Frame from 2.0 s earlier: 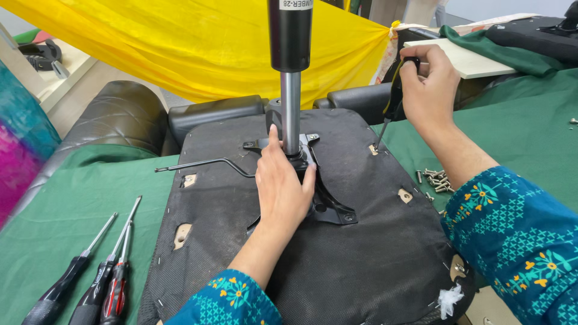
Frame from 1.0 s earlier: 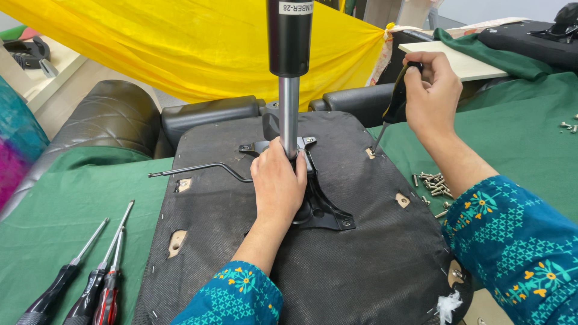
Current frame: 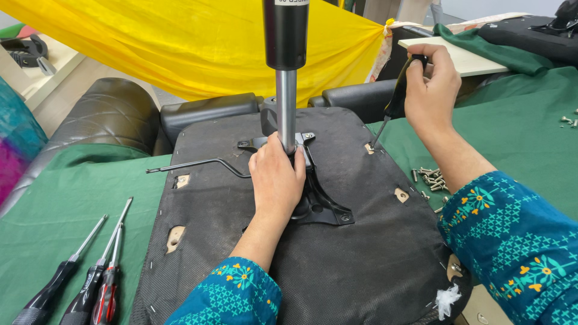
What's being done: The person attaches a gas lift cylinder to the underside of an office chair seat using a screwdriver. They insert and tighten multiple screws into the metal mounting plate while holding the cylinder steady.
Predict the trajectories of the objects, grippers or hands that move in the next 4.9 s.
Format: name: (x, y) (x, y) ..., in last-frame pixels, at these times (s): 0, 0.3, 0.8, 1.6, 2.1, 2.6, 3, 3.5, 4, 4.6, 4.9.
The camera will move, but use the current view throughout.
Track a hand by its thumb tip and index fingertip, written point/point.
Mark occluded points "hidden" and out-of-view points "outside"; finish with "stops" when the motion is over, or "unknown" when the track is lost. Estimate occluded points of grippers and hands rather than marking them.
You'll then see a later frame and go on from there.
right hand: (416, 61)/(411, 55) (393, 63)/(400, 56) (392, 62)/(400, 53) (408, 58)/(405, 49) (406, 58)/(409, 47) (401, 60)/(407, 47) (393, 60)/(399, 54) (393, 65)/(400, 58) (389, 66)/(399, 58) (388, 66)/(396, 59) (406, 61)/(403, 48)

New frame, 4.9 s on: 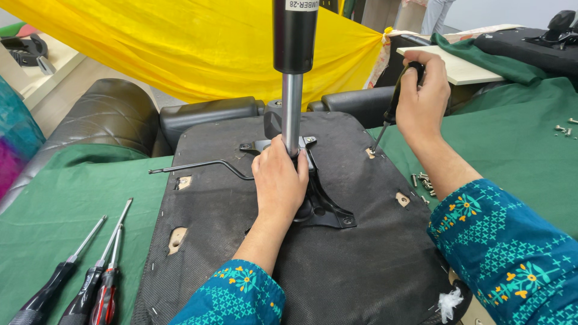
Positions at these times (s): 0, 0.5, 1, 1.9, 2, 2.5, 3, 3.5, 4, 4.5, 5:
right hand: (410, 67)/(408, 54) (407, 68)/(413, 52) (411, 68)/(415, 57) (407, 70)/(418, 55) (412, 67)/(419, 54) (409, 66)/(419, 53) (401, 76)/(409, 63) (399, 72)/(407, 63) (385, 70)/(392, 61) (382, 73)/(391, 63) (385, 76)/(393, 62)

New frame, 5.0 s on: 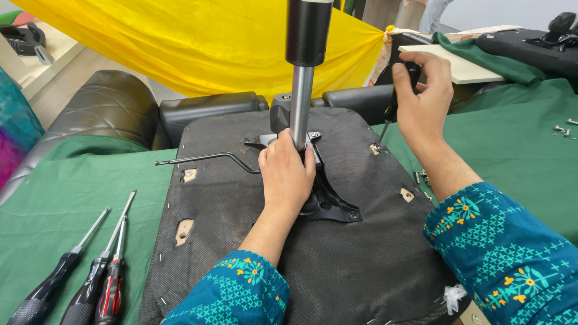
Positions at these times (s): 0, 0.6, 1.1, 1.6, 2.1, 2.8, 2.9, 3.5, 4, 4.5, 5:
black and yellow screwdriver: (393, 105) (393, 106) (397, 105) (430, 106) (401, 147) (388, 124) stops
right hand: (397, 72)/(405, 59) (394, 72)/(402, 61) (404, 81)/(416, 59) (450, 91)/(467, 79) (401, 146)/(395, 147) (366, 145)/(384, 143) (369, 146)/(385, 143) (375, 147)/(385, 140) stops

